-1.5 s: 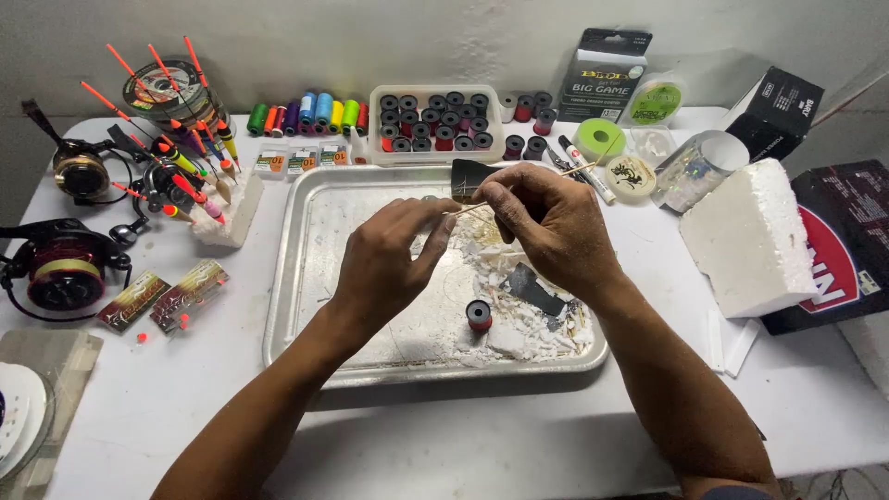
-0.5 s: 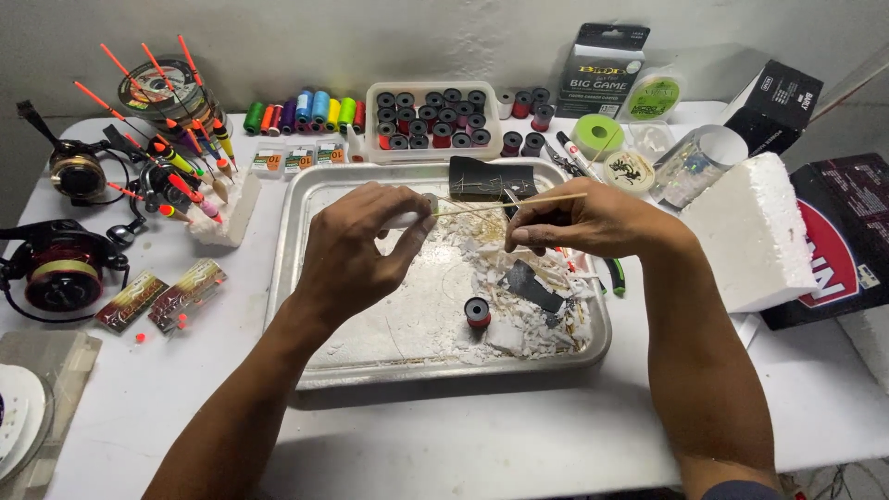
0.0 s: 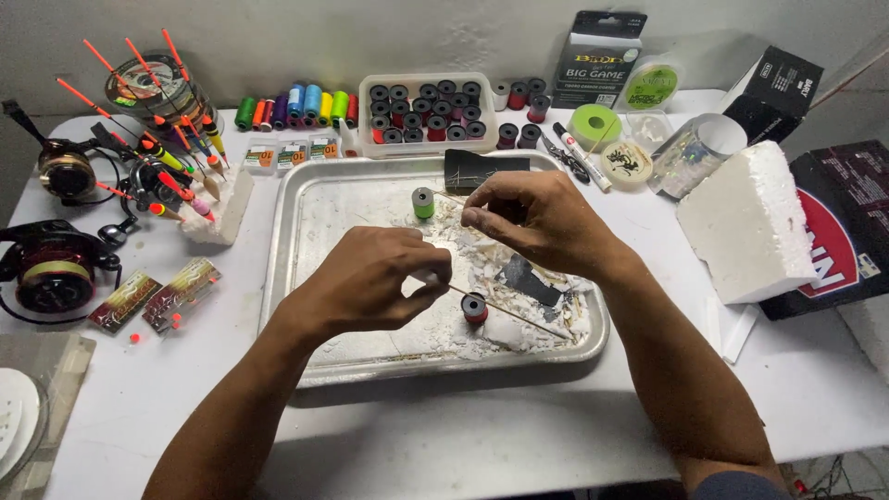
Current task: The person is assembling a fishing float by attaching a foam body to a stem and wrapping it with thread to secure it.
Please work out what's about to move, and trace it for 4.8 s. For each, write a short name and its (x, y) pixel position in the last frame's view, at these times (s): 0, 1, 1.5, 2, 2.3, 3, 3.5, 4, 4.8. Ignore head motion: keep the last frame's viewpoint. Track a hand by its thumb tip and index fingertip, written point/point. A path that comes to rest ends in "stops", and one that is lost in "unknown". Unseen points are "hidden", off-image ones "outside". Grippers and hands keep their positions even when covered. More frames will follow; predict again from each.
white foam fishing float on a wooden stem: (453, 289) (420, 189) (447, 253) (435, 222) (422, 199) (418, 189) (443, 265) (433, 234) (411, 177)
left hand: (435, 287)/(435, 285) (405, 196)/(408, 198) (430, 256)/(432, 252) (405, 232)/(407, 243) (401, 204)/(406, 210) (407, 203)/(409, 197) (425, 268)/(429, 265) (408, 243)/(418, 244) (403, 190)/(401, 191)
right hand: (465, 213)/(465, 213) (426, 262)/(428, 263) (452, 225)/(451, 228) (454, 214)/(446, 214) (438, 237)/(424, 230) (430, 247)/(430, 244) (452, 217)/(451, 217) (447, 235)/(442, 230) (446, 232)/(441, 230)

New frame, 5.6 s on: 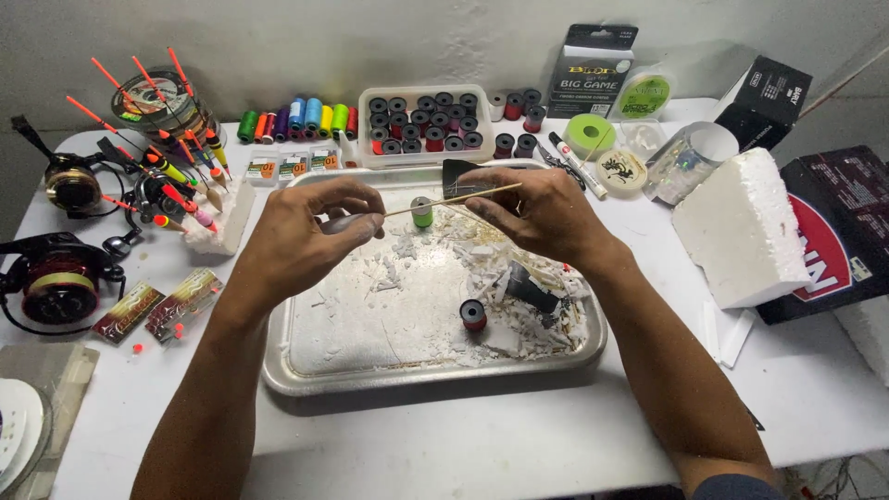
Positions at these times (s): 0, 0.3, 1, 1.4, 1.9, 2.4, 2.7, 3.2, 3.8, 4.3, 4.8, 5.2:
white foam fishing float on a wooden stem: (393, 214) (380, 217) (431, 196) (436, 195) (433, 201) (432, 197) (420, 228) (419, 247) (424, 261) (424, 255) (417, 243) (410, 223)
left hand: (379, 225)/(387, 206) (363, 226)/(373, 208) (418, 209)/(420, 193) (423, 214)/(428, 203) (421, 213)/(414, 211) (422, 203)/(419, 188) (391, 212)/(447, 206) (413, 237)/(416, 247) (414, 252)/(419, 263) (419, 253)/(423, 261) (411, 243)/(416, 243) (400, 226)/(408, 220)
right hand: (470, 200)/(460, 177) (514, 208)/(491, 122) (431, 218)/(420, 204) (440, 205)/(437, 205) (436, 208)/(432, 205) (433, 209)/(432, 205) (429, 245)/(427, 252) (431, 260)/(433, 264) (435, 246)/(437, 253) (436, 241)/(443, 248) (435, 232)/(440, 239) (423, 242)/(427, 248)

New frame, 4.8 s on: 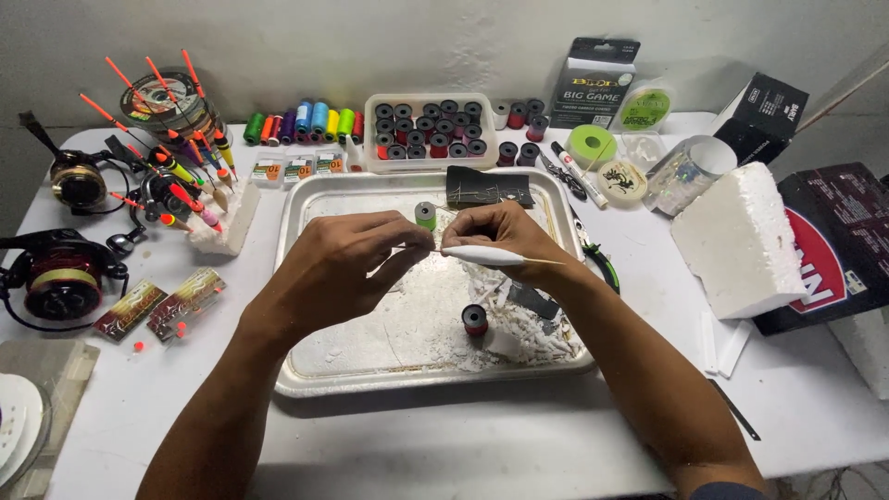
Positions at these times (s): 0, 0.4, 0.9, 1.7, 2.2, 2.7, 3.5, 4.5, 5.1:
white foam fishing float on a wooden stem: (428, 249) (421, 229) (411, 215) (410, 211) (411, 211) (411, 212) (417, 239) (409, 229) (417, 241)
left hand: (421, 248)/(426, 249) (410, 232)/(419, 226) (403, 222)/(413, 207) (402, 214)/(413, 206) (403, 215)/(411, 210) (405, 215)/(413, 211) (420, 243)/(417, 235) (407, 229)/(409, 225) (417, 243)/(416, 238)
right hand: (443, 238)/(448, 245) (431, 248)/(436, 254) (426, 243)/(425, 239) (426, 244)/(426, 240) (426, 238)/(423, 235) (437, 241)/(431, 234) (445, 165)/(450, 157) (429, 281)/(425, 277) (457, 281)/(456, 269)

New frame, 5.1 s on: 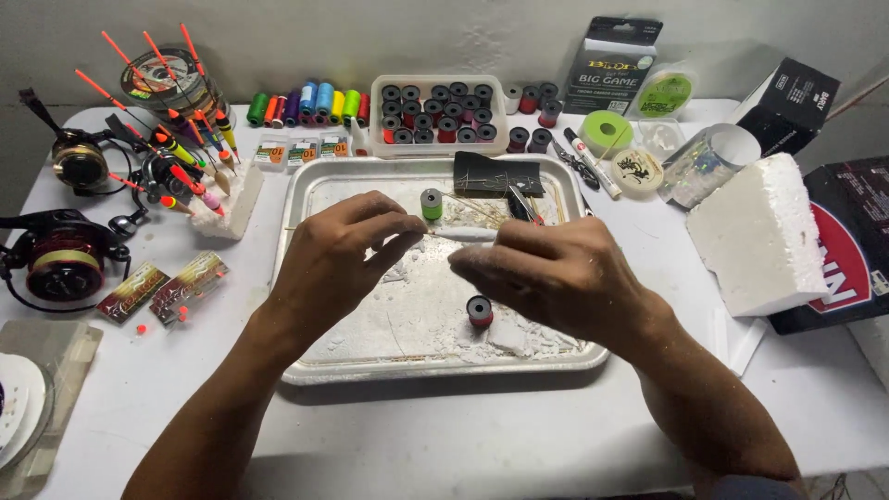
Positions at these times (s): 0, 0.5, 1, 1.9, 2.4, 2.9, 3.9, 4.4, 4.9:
white foam fishing float on a wooden stem: (421, 231) (420, 238) (419, 233) (406, 211) (421, 239) (424, 247) (392, 203) (403, 215) (420, 238)
left hand: (421, 233)/(420, 228) (413, 236)/(421, 233) (409, 233)/(418, 230) (392, 212)/(404, 205) (412, 239)/(425, 236) (416, 245)/(430, 244) (379, 201)/(392, 200) (391, 211)/(405, 214) (411, 233)/(424, 239)
right hand: (462, 274)/(460, 261) (458, 165)/(451, 159) (441, 183)/(436, 176) (434, 282)/(432, 284) (466, 191)/(460, 192) (457, 182)/(453, 175) (410, 263)/(410, 265) (445, 257)/(438, 256) (469, 191)/(462, 191)

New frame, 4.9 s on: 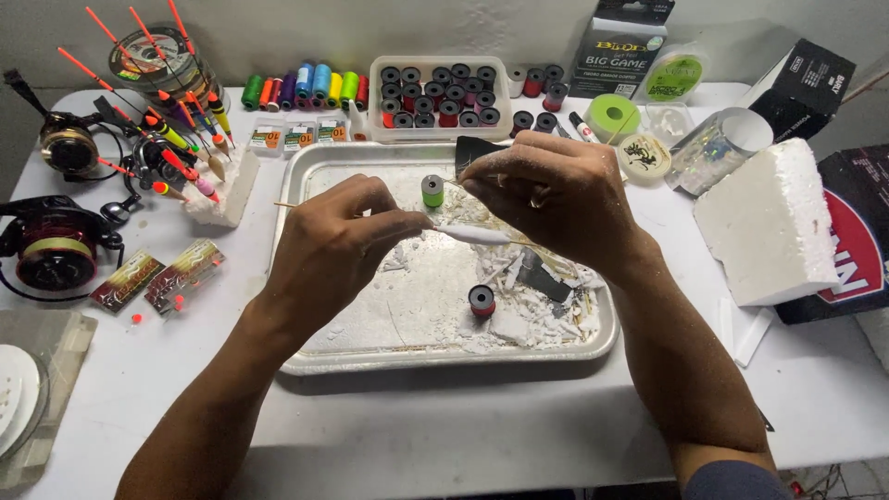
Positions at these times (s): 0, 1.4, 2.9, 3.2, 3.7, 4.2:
white foam fishing float on a wooden stem: (421, 226) (395, 194) (410, 212) (403, 207) (419, 229) (425, 237)
left hand: (412, 221)/(425, 227) (380, 190)/(399, 187) (399, 208)/(414, 215) (392, 193)/(406, 210) (402, 217)/(422, 230) (414, 232)/(436, 238)
right hand: (473, 177)/(466, 177) (424, 225)/(421, 219) (477, 171)/(470, 171) (472, 175)/(468, 175) (478, 161)/(475, 162) (476, 154)/(473, 154)

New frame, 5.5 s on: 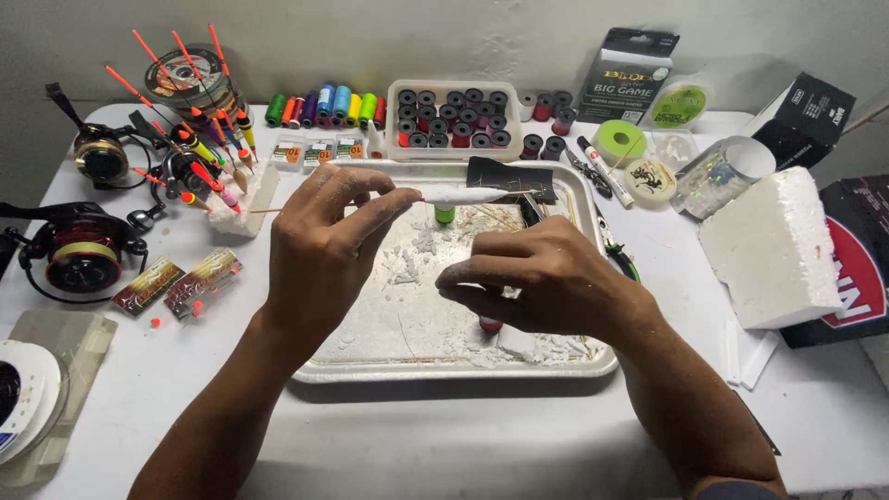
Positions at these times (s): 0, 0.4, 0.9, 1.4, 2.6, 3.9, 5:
white foam fishing float on a wooden stem: (408, 200) (431, 223) (444, 240) (446, 242) (421, 212) (442, 239) (423, 210)
left hand: (409, 200)/(413, 191) (430, 219)/(433, 213) (438, 233)/(453, 229) (442, 236)/(455, 234) (412, 207)/(429, 207) (426, 235)/(455, 239) (409, 206)/(427, 209)
right hand: (447, 290)/(447, 285) (483, 244)/(486, 234) (497, 189)/(504, 188) (479, 180)/(481, 173) (452, 290)/(456, 296) (479, 179)/(474, 174) (454, 298)/(447, 300)

